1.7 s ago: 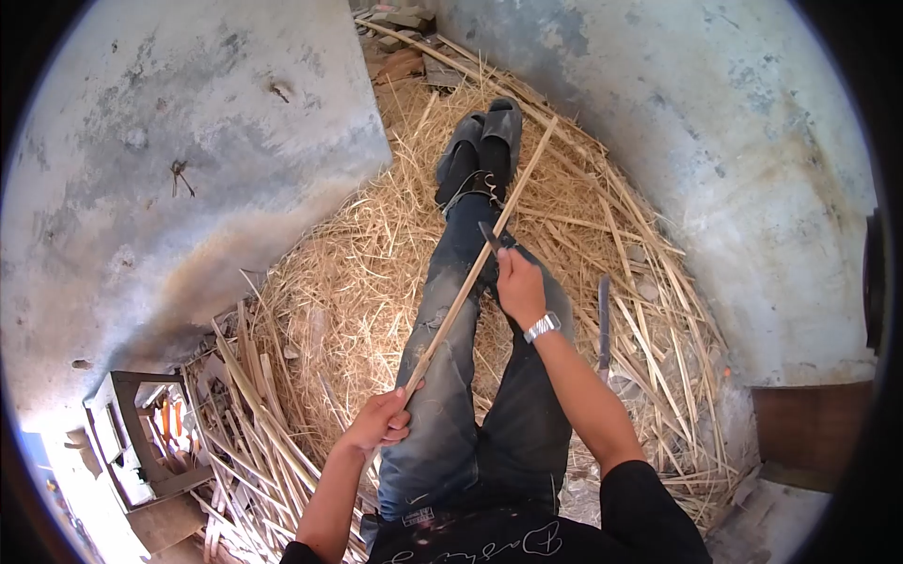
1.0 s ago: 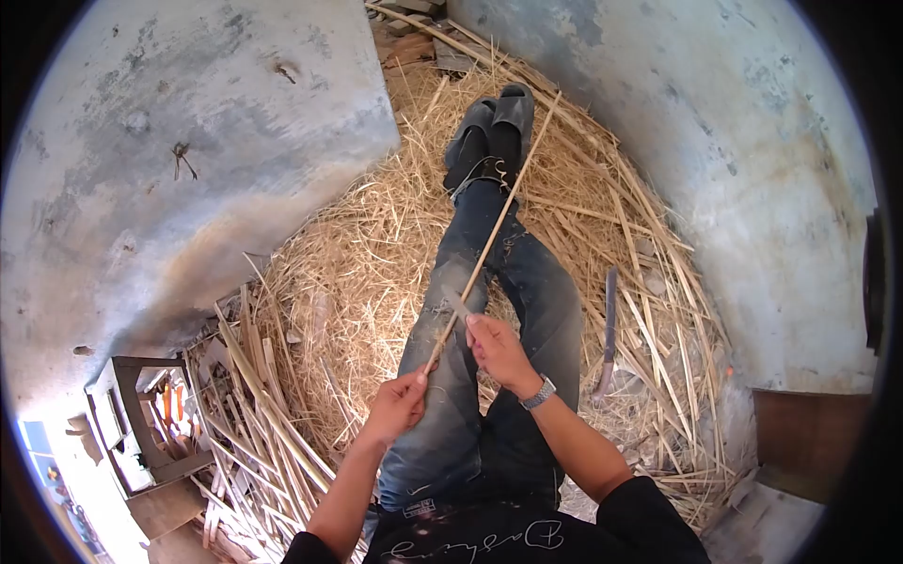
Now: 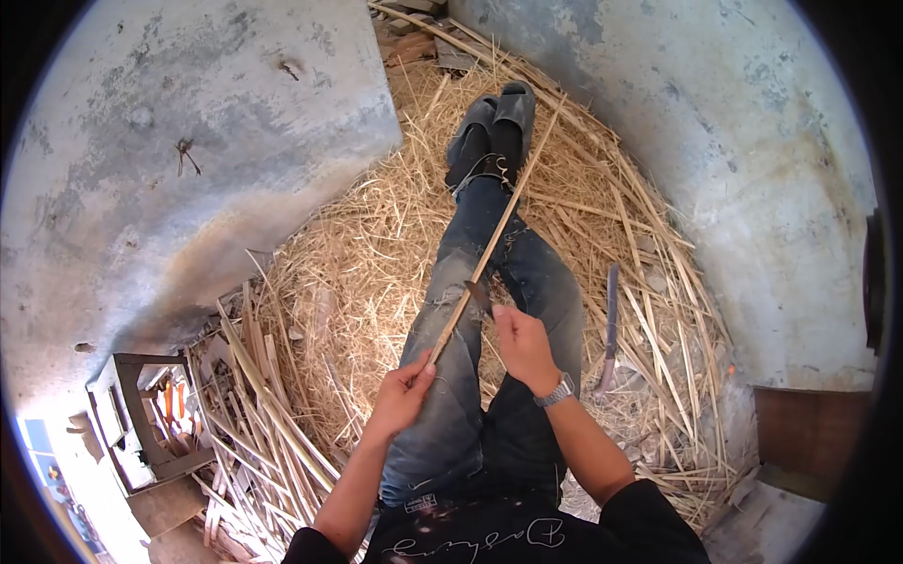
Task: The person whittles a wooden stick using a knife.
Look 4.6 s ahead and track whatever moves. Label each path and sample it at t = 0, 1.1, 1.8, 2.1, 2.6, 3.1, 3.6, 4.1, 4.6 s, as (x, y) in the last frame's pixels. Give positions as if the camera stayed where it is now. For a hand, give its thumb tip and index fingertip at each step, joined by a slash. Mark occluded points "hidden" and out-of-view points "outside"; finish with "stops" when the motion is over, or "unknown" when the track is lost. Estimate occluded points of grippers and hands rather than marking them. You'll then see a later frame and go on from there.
small knife with pink handle: (487, 305) (455, 327) (460, 318) (456, 336) (460, 320) (454, 335) (470, 333) (478, 339) (447, 326)
left hand: (435, 368)/(434, 360) (441, 377)/(436, 362) (442, 380)/(434, 358) (444, 383)/(438, 361) (443, 380)/(437, 358) (441, 380)/(441, 359) (450, 382)/(437, 355) (433, 374)/(436, 356) (425, 366)/(443, 359)
right hand: (491, 313)/(496, 322) (466, 326)/(472, 342) (468, 325)/(473, 340) (464, 339)/(467, 351) (468, 326)/(475, 343) (462, 337)/(471, 357) (456, 347)/(470, 351) (467, 358)/(479, 354) (457, 333)/(461, 348)

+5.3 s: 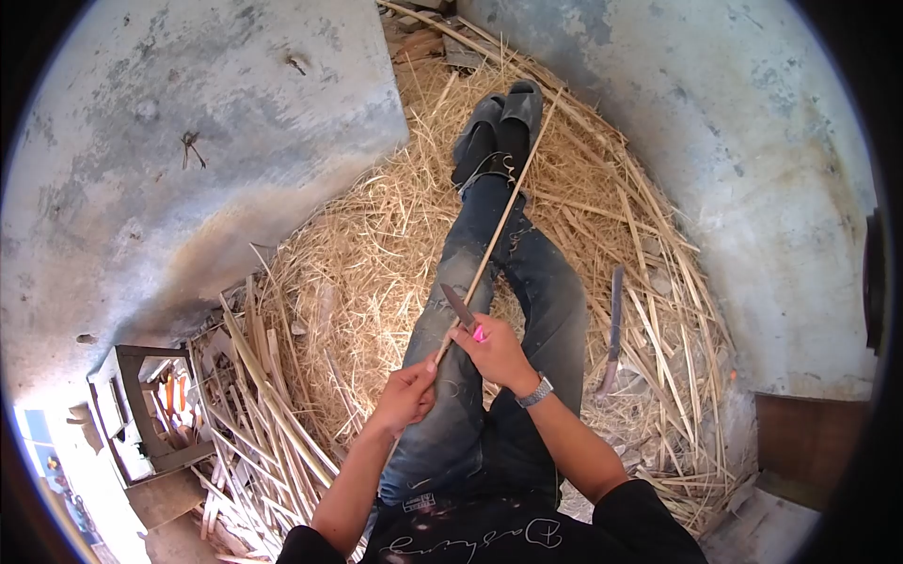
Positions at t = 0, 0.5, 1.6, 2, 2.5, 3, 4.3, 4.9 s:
long thin wooden stick: (485, 259) (485, 256) (489, 267) (492, 261) (481, 280) (484, 281) (483, 277) (491, 267)
small knife with pink handle: (464, 313) (469, 308) (514, 235) (447, 318) (558, 192) (559, 215) (553, 202) (520, 248)
left hand: (431, 365)/(443, 354) (419, 361)/(443, 367) (398, 400)/(401, 403) (405, 393)/(410, 405) (356, 425)/(353, 435) (364, 421)/(357, 433) (354, 420)/(351, 430) (369, 417)/(365, 433)
right hand: (452, 334)/(459, 333) (450, 337)/(474, 328) (517, 243)/(515, 229) (464, 329)/(450, 314) (563, 200)/(563, 187) (562, 224)/(562, 210) (559, 202)/(558, 191) (526, 254)/(522, 245)

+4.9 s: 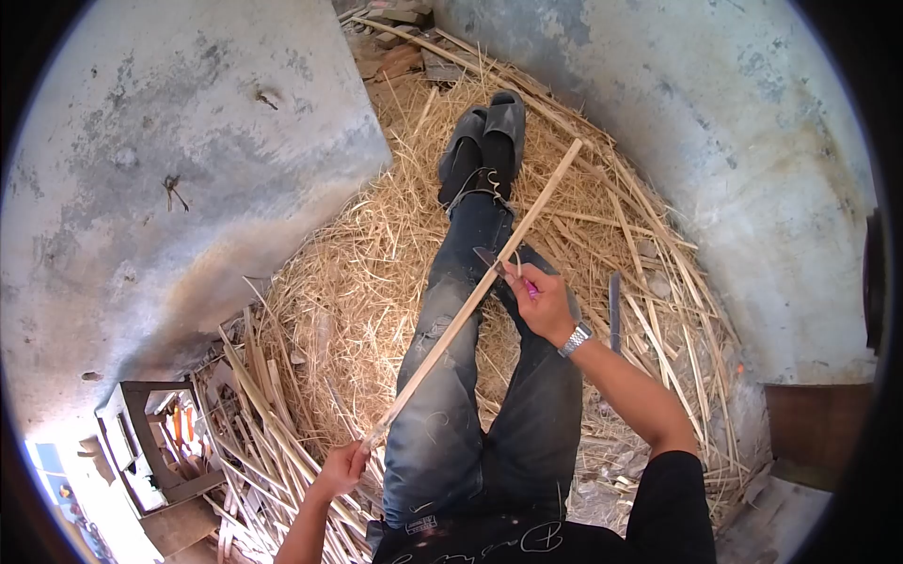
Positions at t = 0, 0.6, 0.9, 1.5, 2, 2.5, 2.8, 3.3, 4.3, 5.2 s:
long thin wooden stick: (480, 290) (476, 291) (477, 286) (477, 283) (478, 280) (478, 284) (478, 284) (481, 274) (481, 272) (480, 281)
small knife with pink handle: (505, 272) (506, 248) (509, 243) (555, 217) (556, 197) (516, 257) (515, 240) (483, 303) (487, 262) (517, 238)
left hand: (367, 447)/(365, 462) (363, 447)/(362, 468) (367, 443)/(367, 463) (367, 449)/(366, 466) (366, 446)/(365, 467) (365, 440)/(361, 462) (368, 438)/(367, 459) (381, 427)/(381, 448) (389, 414)/(386, 435) (389, 416)/(377, 444)
right hand: (512, 278)/(507, 269) (515, 254)/(513, 245) (517, 249)/(516, 241) (558, 225)/(556, 218) (553, 210)/(552, 202) (514, 256)/(509, 249) (523, 247)/(519, 239) (479, 305)/(476, 297) (494, 271)/(490, 266) (525, 244)/(522, 234)

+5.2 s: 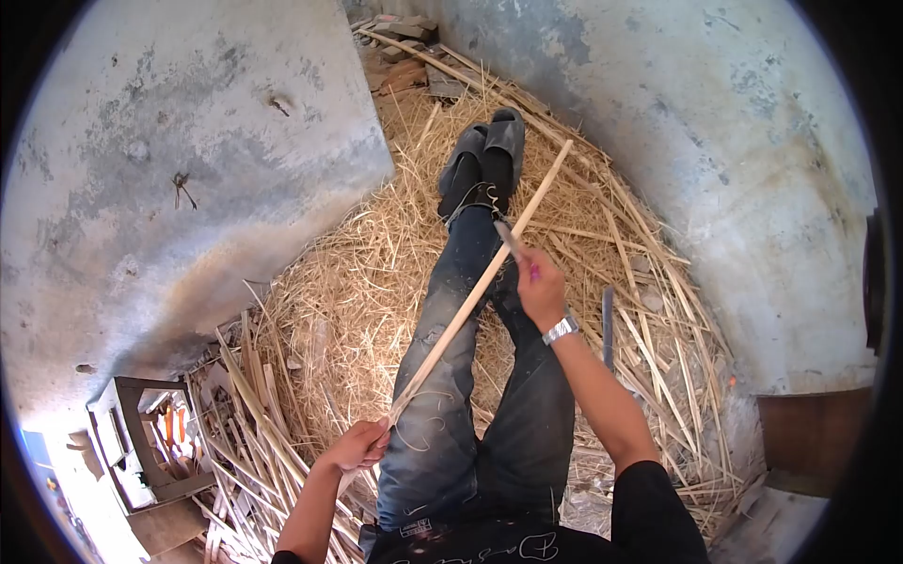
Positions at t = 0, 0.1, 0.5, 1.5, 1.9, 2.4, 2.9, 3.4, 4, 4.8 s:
small knife with pink handle: (515, 248) (507, 249) (456, 315) (483, 255) (512, 228) (430, 355) (541, 186) (435, 344) (435, 344) (422, 359)
left hand: (387, 418)/(374, 446) (387, 418)/(376, 446) (386, 417)/(374, 445) (371, 431)/(358, 455) (368, 428)/(362, 451) (378, 419)/(374, 445) (370, 427)/(365, 451) (381, 418)/(380, 445) (383, 412)/(380, 439) (376, 417)/(374, 442)
right hand: (522, 254)/(519, 245) (515, 260)/(512, 251) (475, 325)/(465, 314) (497, 270)/(487, 248) (522, 241)/(517, 217) (465, 367)/(437, 353) (552, 200)/(545, 180) (455, 358)/(434, 335) (457, 362)/(436, 342) (460, 365)/(434, 347)

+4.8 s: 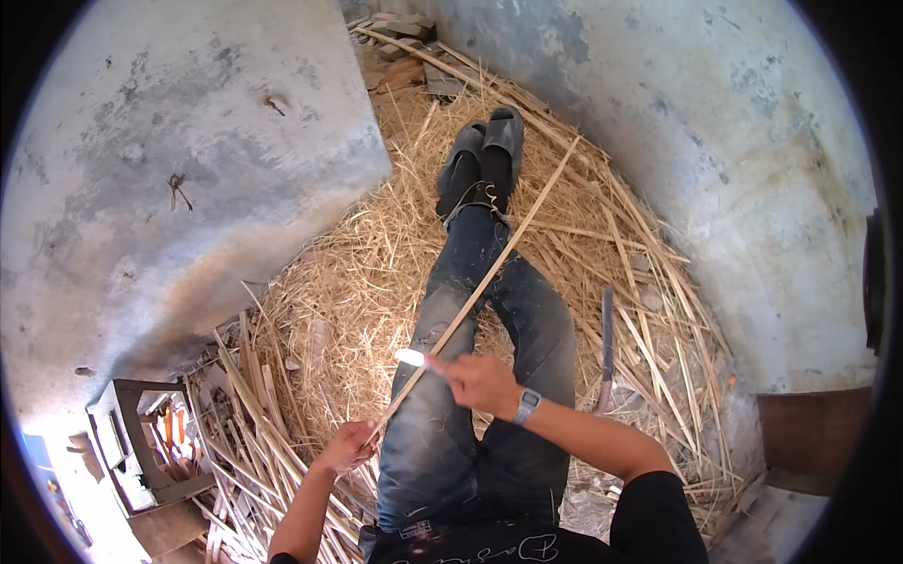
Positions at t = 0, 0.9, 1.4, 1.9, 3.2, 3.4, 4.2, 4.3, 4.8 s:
long thin wooden stick: (478, 290) (480, 288) (475, 292) (479, 291) (471, 295) (474, 294) (480, 281) (480, 277) (482, 267)
small knife with pink handle: (420, 361) (513, 236) (491, 289) (474, 315) (504, 246) (420, 379) (485, 325) (468, 339) (418, 427)
left hand: (375, 420)/(372, 445) (370, 423)/(367, 444) (370, 432)/(368, 456) (369, 432)/(368, 456) (378, 424)/(379, 450) (389, 415)/(390, 442) (417, 400)/(413, 417) (423, 398)/(415, 408) (422, 389)/(417, 399)
right hand: (459, 367)/(433, 350) (529, 261)/(519, 237) (509, 301)/(500, 277) (494, 328)/(483, 309) (510, 270)/(507, 250) (445, 383)/(426, 368) (477, 338)/(479, 335) (453, 355)/(466, 354) (425, 433)/(436, 428)

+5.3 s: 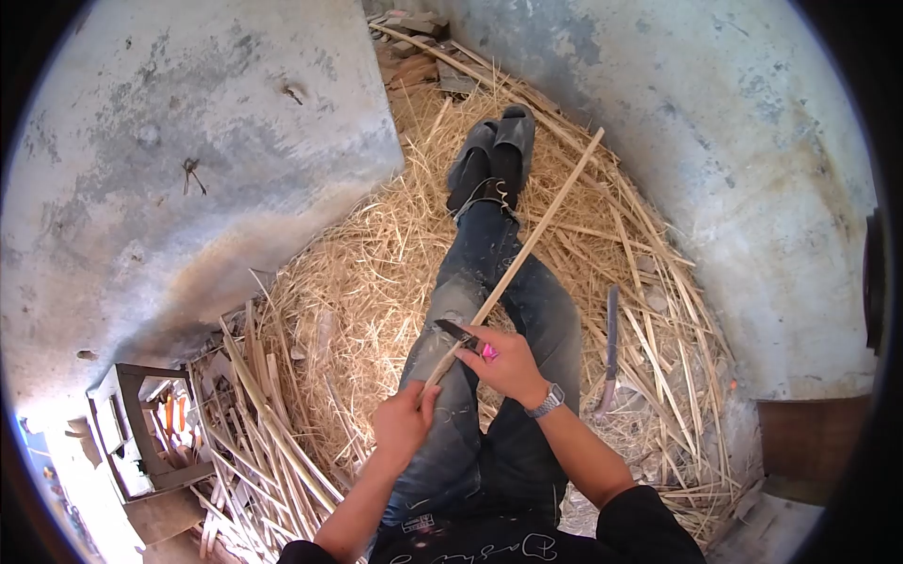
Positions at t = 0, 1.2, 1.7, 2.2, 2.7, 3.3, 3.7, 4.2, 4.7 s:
long thin wooden stick: (515, 265) (510, 271) (508, 272) (509, 269) (506, 267) (498, 293) (491, 295) (494, 287) (504, 285)
small knife with pink handle: (466, 338) (518, 301) (544, 290) (483, 333) (476, 332) (521, 273) (530, 261) (490, 316) (473, 333)
left hand: (436, 388)/(421, 395) (434, 391)/(422, 394) (435, 390)/(421, 397) (433, 389)/(423, 390) (434, 390)/(424, 390) (397, 419)/(389, 417) (383, 426)/(377, 416) (389, 425)/(384, 424) (403, 411)/(397, 408)
right hand: (463, 354)/(467, 330) (498, 311)/(503, 304) (523, 289)/(526, 285) (462, 345)/(471, 342) (454, 353)/(477, 353) (510, 277)/(521, 296) (533, 265)/(536, 287) (495, 319)/(502, 338) (482, 339)/(485, 354)

